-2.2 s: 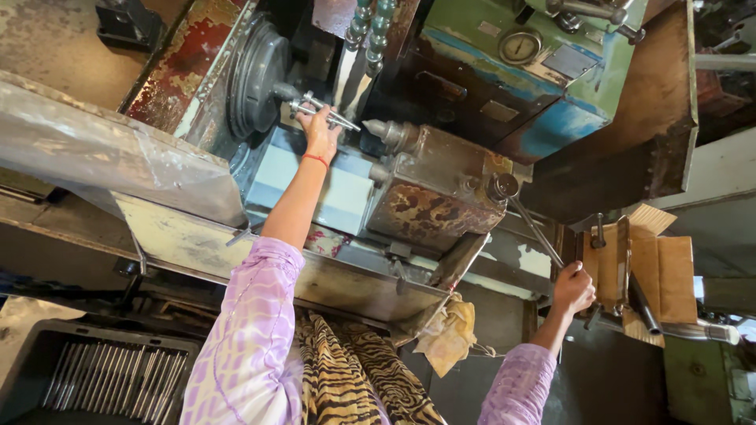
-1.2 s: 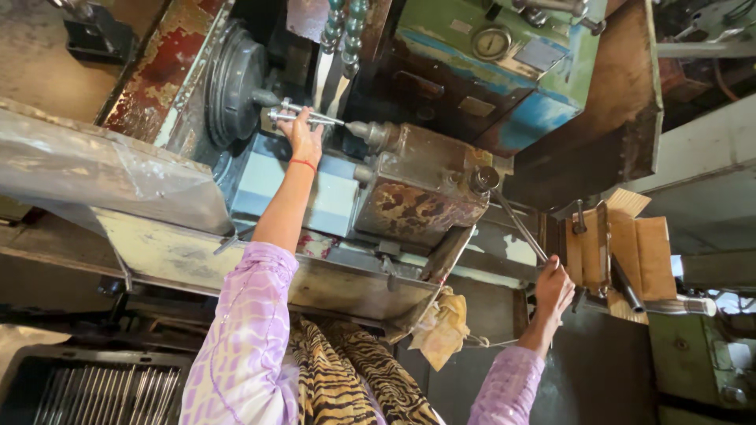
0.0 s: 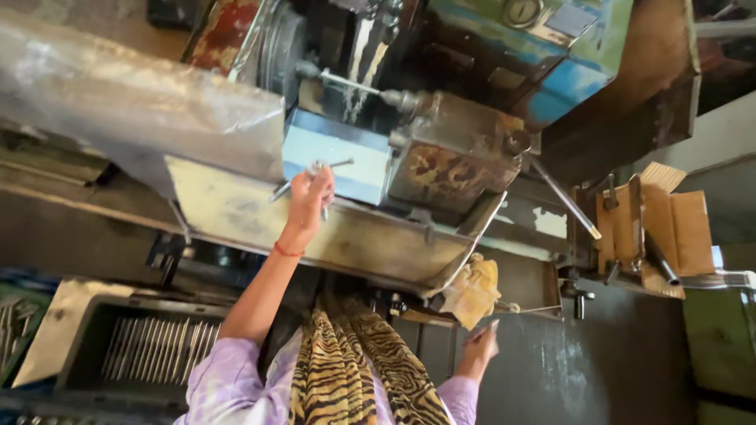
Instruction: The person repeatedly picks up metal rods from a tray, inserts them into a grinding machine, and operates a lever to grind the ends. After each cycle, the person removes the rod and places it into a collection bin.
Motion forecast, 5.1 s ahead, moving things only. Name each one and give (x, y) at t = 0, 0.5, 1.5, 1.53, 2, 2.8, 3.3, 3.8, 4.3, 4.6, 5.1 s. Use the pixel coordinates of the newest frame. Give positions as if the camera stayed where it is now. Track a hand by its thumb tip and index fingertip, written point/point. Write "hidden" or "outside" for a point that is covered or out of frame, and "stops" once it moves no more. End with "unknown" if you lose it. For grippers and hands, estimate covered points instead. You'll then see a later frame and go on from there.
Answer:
small metal snap gauge: (426, 227) (410, 212) (272, 340) (272, 342) (286, 349) (295, 358) (276, 368) (296, 361) (292, 356) (299, 358) (434, 204)
steel rod: (321, 195) (281, 267) (273, 301) (274, 302) (274, 324) (282, 313) (279, 332) (271, 308) (283, 345) (282, 306) (260, 303)
ring-shaped metal drive clamp: (320, 168) (260, 265) (237, 318) (237, 319) (225, 356) (235, 330) (248, 343) (216, 334) (241, 376) (232, 326) (252, 315)
left hand: (323, 169)/(323, 189) (255, 248)/(253, 235) (233, 286)/(234, 282) (229, 287)/(231, 281) (222, 333)/(236, 320) (234, 304)/(232, 306) (264, 335)/(248, 333) (208, 301)/(205, 316) (242, 362)/(252, 344) (221, 291)/(216, 304) (273, 309)/(258, 310)
right hand: (499, 312)/(489, 316) (415, 196)/(421, 209) (282, 318)/(283, 320) (285, 319)/(284, 322) (291, 323)/(301, 329) (307, 334)/(305, 336) (278, 338)/(287, 348) (305, 339)/(307, 340) (297, 325)/(309, 338) (319, 327)/(319, 332) (429, 191)/(438, 194)

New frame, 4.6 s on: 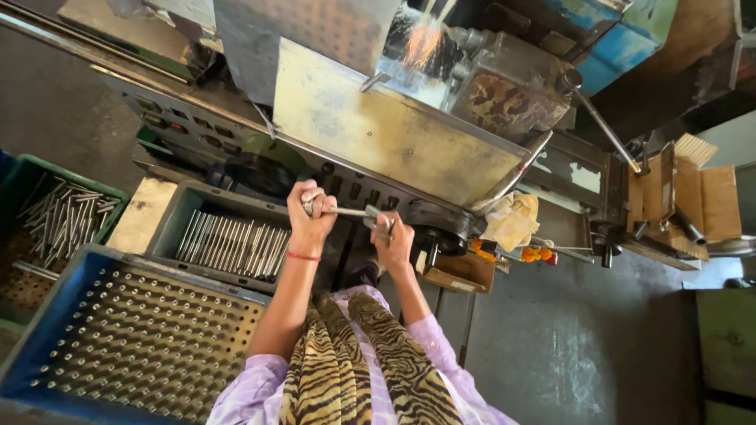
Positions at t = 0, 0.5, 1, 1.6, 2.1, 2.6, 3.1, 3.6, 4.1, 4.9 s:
small metal snap gauge: (378, 221) (493, 124) (483, 129) stops
steel rod: (344, 211) (324, 207) (317, 206) (317, 235) (306, 205) (268, 252) (239, 218) hidden hidden hidden
steel rod: hidden hidden hidden hidden hidden hidden hidden (239, 333) (336, 259) (348, 221)
ring-shaped metal drive clamp: (311, 208) (325, 206) (317, 206) (317, 235) (306, 202) (367, 217) (379, 241) (367, 241) (349, 218) (353, 217)
left hand: (305, 176)/(300, 187) (344, 202)/(330, 203) (339, 198)/(329, 216) (330, 217)/(313, 235) (316, 211)/(311, 214) (273, 259)/(275, 255) (251, 330)/(249, 335) (241, 318)/(236, 320) (348, 232)/(346, 211) (370, 223)/(363, 218)
right hand: (388, 211)/(384, 222) (484, 122)/(492, 127) (395, 191)/(390, 194) (347, 219)/(338, 227) (336, 202)/(335, 196) (393, 227)/(392, 223) (399, 250)/(397, 245) (384, 250)/(384, 244) (374, 230)/(371, 224) (388, 230)/(381, 240)

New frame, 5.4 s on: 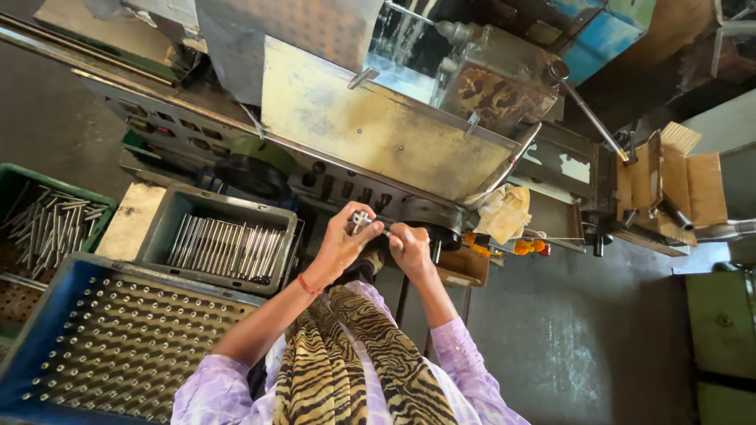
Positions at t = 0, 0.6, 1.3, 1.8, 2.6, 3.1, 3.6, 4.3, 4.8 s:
long steel tailstock lever: (594, 119) (594, 119) (594, 119) (594, 119) (594, 119) (594, 119) (594, 119) (579, 129) (584, 121)
steel rod: (409, 12) (409, 12) (409, 12) (409, 12) (409, 12) (409, 12) (409, 12) (397, 43) (392, 28)
steel rod: (357, 222) (373, 225) (453, 83) (442, 131) (441, 109) (460, 110) (444, 105) (409, 58) (414, 18)
ring-shaped metal drive clamp: (361, 220) (387, 197) (462, 71) (468, 98) (447, 105) (465, 107) (477, 74) (402, 45) (390, 2)
ring-shaped metal drive clamp: hidden hidden outside outside outside outside outside (384, 20) (375, 19)
left hand: (381, 225)/(373, 218) (400, 207)/(395, 201) (459, 104)/(452, 95) (451, 101)/(456, 114) (454, 128)/(447, 122) (473, 133)/(463, 124) (468, 87)/(463, 91) (399, 29)/(388, 28) (398, 18)/(381, 16)
right hand: (389, 234)/(392, 229) (418, 239)/(418, 244) (521, 155)/(510, 171) (475, 134)/(472, 134) (455, 148)/(461, 138) (469, 150)/(471, 142) (527, 123)/(530, 124) (609, 152)/(603, 169) (612, 153)/(606, 169)

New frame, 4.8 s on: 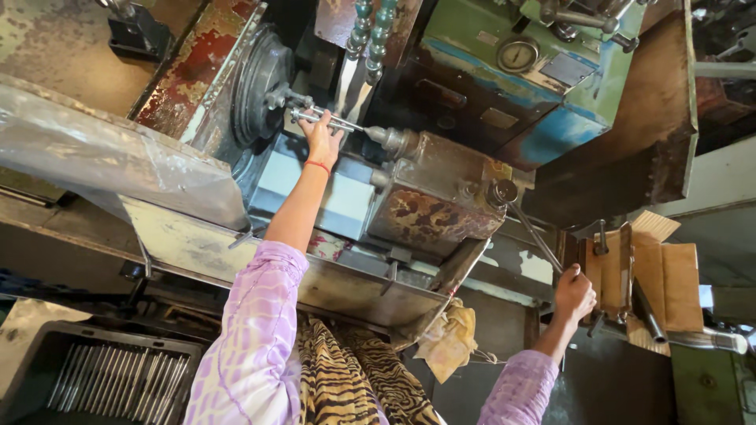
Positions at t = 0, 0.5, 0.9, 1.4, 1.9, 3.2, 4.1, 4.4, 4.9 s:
small metal snap gauge: (391, 274) (391, 274) (391, 274) (391, 274) (347, 269) outside outside (333, 345) (355, 306)
steel rod: (319, 122) (327, 132) (287, 223) (129, 317) (113, 378) (153, 421) outside (112, 391) (135, 406)
ring-shaped metal drive clamp: (295, 114) (298, 117) (291, 189) (138, 308) (95, 360) (121, 414) (136, 424) (72, 393) (149, 385)
left hand: (329, 106)/(312, 101) (323, 95)/(313, 99) (314, 186)/(307, 203) (169, 295)/(156, 307) (87, 338)/(97, 319) (123, 361)/(123, 370) (147, 358)/(140, 363) (92, 355)/(104, 358) (194, 353)/(187, 357)
right hand: (575, 262)/(570, 275) (578, 309)/(564, 312) (437, 363)/(442, 362) (473, 276)/(477, 277) (365, 251)/(358, 246) (227, 379)/(234, 374) (225, 382)/(229, 381) (363, 295)/(364, 294) (370, 260)/(372, 258)

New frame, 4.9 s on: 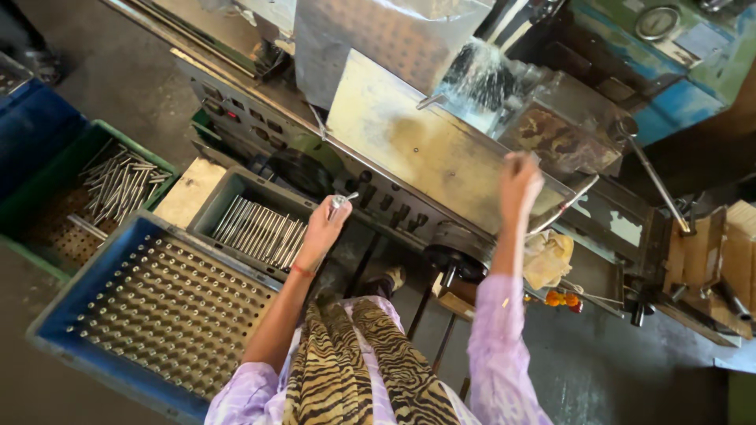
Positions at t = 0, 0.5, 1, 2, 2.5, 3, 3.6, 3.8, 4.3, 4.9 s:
steel rod: (334, 208) (319, 220) (298, 224) hidden hidden hidden hidden hidden hidden hidden
steel rod: hidden hidden hidden hidden hidden (301, 285) (340, 235) (348, 259) (328, 276) (340, 260)
ring-shaped metal drive clamp: (338, 202) (320, 217) (299, 222) (396, 221) (383, 232) (349, 232) (346, 226) (355, 251) (337, 227) (346, 251)
left hand: (353, 204)/(344, 209) (338, 206)/(333, 225) (315, 202)/(311, 224) (282, 276)/(281, 280) (244, 323)/(245, 326) (286, 244)/(292, 235) (357, 230)/(351, 215) (356, 262)/(355, 242) (339, 225)/(342, 232) (362, 255)/(355, 249)
right hand: (503, 162)/(505, 162) (363, 214)/(356, 226) (332, 214)/(327, 211) (416, 233)/(416, 229) (402, 243)/(403, 238) (373, 239)/(372, 233) (377, 232)/(372, 227) (376, 235)/(367, 243) (371, 228)/(368, 231) (379, 254)/(378, 241)

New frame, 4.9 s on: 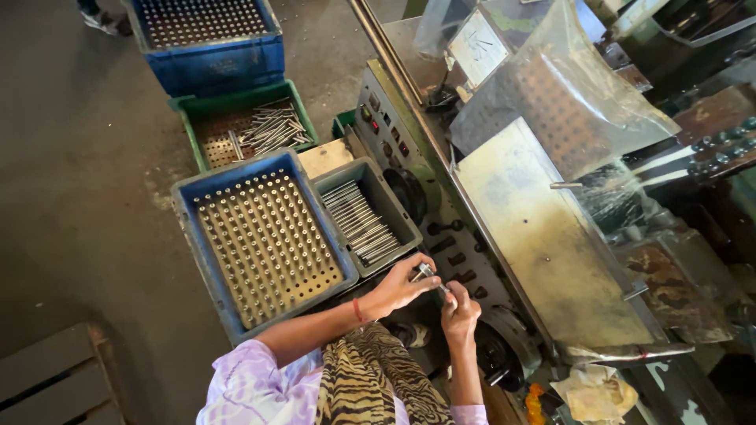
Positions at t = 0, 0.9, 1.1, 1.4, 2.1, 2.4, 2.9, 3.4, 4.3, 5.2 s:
long steel tailstock lever: outside outside outside outside outside outside (745, 389) (755, 383) outside outside
steel rod: hidden hidden hidden (632, 181) (632, 181) (632, 181) (632, 181) (621, 196) (606, 186) (644, 198)
steel rod: (418, 275) (432, 286) (432, 293) (445, 275) (537, 261) (594, 224) (594, 205) (599, 196) (609, 190) (661, 175)
ring-shaped metal drive clamp: hidden hidden hidden (614, 161) (614, 161) (614, 161) (614, 161) (615, 171) (594, 171) (659, 189)
ring-shaped metal drive clamp: (424, 272) (452, 266) (452, 271) (452, 270) (579, 241) (610, 200) (597, 189) (589, 180) (596, 170) (648, 157)
left hand: (440, 281)/(435, 274) (464, 275)/(463, 269) (467, 283)/(464, 276) (467, 280)/(462, 276) (582, 253)/(578, 253) (636, 201)/(621, 206) (620, 181)/(617, 173) (617, 172)/(608, 170) (601, 166)/(590, 165) (639, 207)/(619, 215)
right hand: (449, 291)/(452, 282) (480, 304)/(476, 308) (485, 311)/(483, 314) (482, 304)/(478, 310) (634, 315)/(635, 317) outside outside outside outside outside

